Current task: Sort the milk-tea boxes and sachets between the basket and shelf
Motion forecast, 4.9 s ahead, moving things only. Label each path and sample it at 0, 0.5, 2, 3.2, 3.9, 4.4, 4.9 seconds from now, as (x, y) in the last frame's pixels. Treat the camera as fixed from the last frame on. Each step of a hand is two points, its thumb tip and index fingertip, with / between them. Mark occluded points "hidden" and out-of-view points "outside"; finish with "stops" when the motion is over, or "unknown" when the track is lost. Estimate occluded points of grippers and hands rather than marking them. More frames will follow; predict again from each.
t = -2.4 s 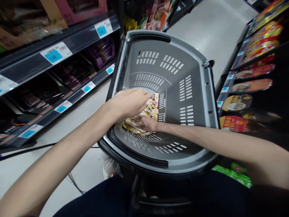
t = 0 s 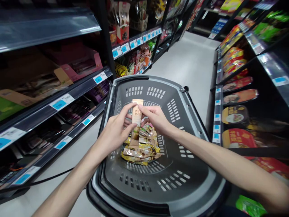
beige milk-tea sachet: (137, 115) (137, 115) (130, 108) (131, 107) (131, 109) (129, 111) (129, 112)
left hand: (135, 124)/(137, 105) (135, 131)/(137, 101) (136, 126)/(122, 92) (132, 117)/(119, 97) (129, 119)/(120, 99) (126, 116)/(121, 104) (127, 116)/(120, 108)
right hand: (138, 105)/(135, 117) (138, 104)/(136, 115) (134, 113)/(134, 114) (135, 118)/(136, 111) (132, 126)/(135, 119) (129, 125)/(134, 120) (131, 120)/(134, 118)

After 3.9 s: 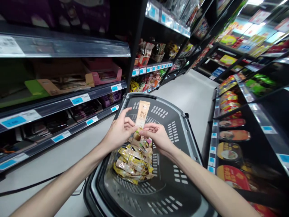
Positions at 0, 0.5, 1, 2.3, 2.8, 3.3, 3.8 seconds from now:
beige milk-tea sachet: (141, 119) (139, 121) (139, 122) (135, 118) stops
left hand: (138, 128)/(132, 109) (136, 125)/(133, 113) (136, 125)/(131, 116) (134, 119)/(129, 118) (141, 125)/(135, 114) (141, 125)/(131, 114) (140, 126)/(132, 115)
right hand: (139, 135)/(141, 129) (137, 133)/(141, 130) (140, 129)/(142, 128) (136, 136)/(130, 129) (140, 134)/(145, 136) (139, 173)/(144, 186) (142, 182)/(153, 190)

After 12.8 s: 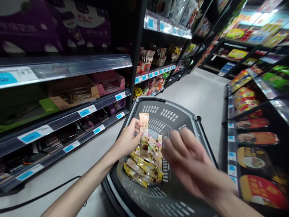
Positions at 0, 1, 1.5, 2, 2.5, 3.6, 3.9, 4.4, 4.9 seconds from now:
beige milk-tea sachet: (144, 131) (150, 134) (151, 127) (152, 130) (153, 130) (150, 128) (153, 127) (156, 127) (152, 127)
left hand: (143, 132)/(141, 128) (149, 150)/(151, 130) (148, 146)/(146, 126) (145, 144)/(147, 125) (147, 147)/(147, 126) (147, 150)/(146, 126) (147, 146)/(147, 124) (150, 138)/(152, 133) (147, 141)/(149, 130)

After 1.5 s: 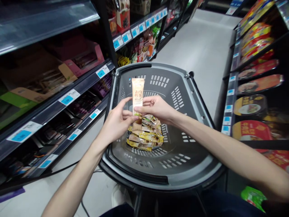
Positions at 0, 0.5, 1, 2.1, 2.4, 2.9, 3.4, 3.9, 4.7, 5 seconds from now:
beige milk-tea sachet: (138, 98) (140, 100) (141, 101) (137, 100) (139, 97) (143, 96) (138, 98) (146, 95) (149, 104) (148, 103)
left hand: (139, 117)/(133, 99) (136, 117)/(134, 97) (138, 119)/(135, 98) (138, 122)/(134, 98) (137, 118)/(134, 96) (137, 110)/(141, 104) (135, 113)/(138, 102) (135, 109)/(132, 99) (130, 107)/(126, 95) (125, 103)/(122, 97)
right hand: (136, 113)/(134, 107) (135, 116)/(135, 111) (133, 112)/(134, 107) (139, 103)/(133, 101) (140, 107)/(133, 98) (136, 108)/(137, 104) (136, 105)/(138, 103) (139, 99)/(138, 101) (137, 104)/(138, 102) (140, 101)/(141, 99)

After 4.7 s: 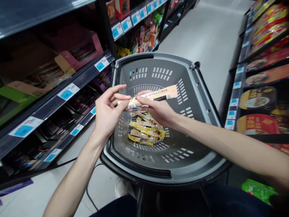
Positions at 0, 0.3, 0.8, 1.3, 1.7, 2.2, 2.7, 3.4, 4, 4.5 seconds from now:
beige milk-tea sachet: (151, 97) (150, 95) (149, 95) (146, 95) (147, 92) (143, 83) (145, 84) (149, 86) (37, 74) hidden
left hand: (131, 100)/(126, 87) (126, 96)/(122, 90) (127, 96)/(118, 90) (125, 97)/(115, 93) (141, 112)/(141, 101) (139, 113)/(135, 94) (138, 111)/(136, 93) (130, 116)/(136, 87) (26, 100)/(27, 76) unknown
right hand: (139, 97)/(139, 95) (141, 93)/(142, 91) (142, 93)/(143, 92) (138, 92)/(139, 96) (141, 92)/(143, 95) (138, 98)/(137, 96) (134, 104)/(135, 98) (135, 109)/(140, 108) (135, 113)/(133, 115) (138, 120)/(133, 127)

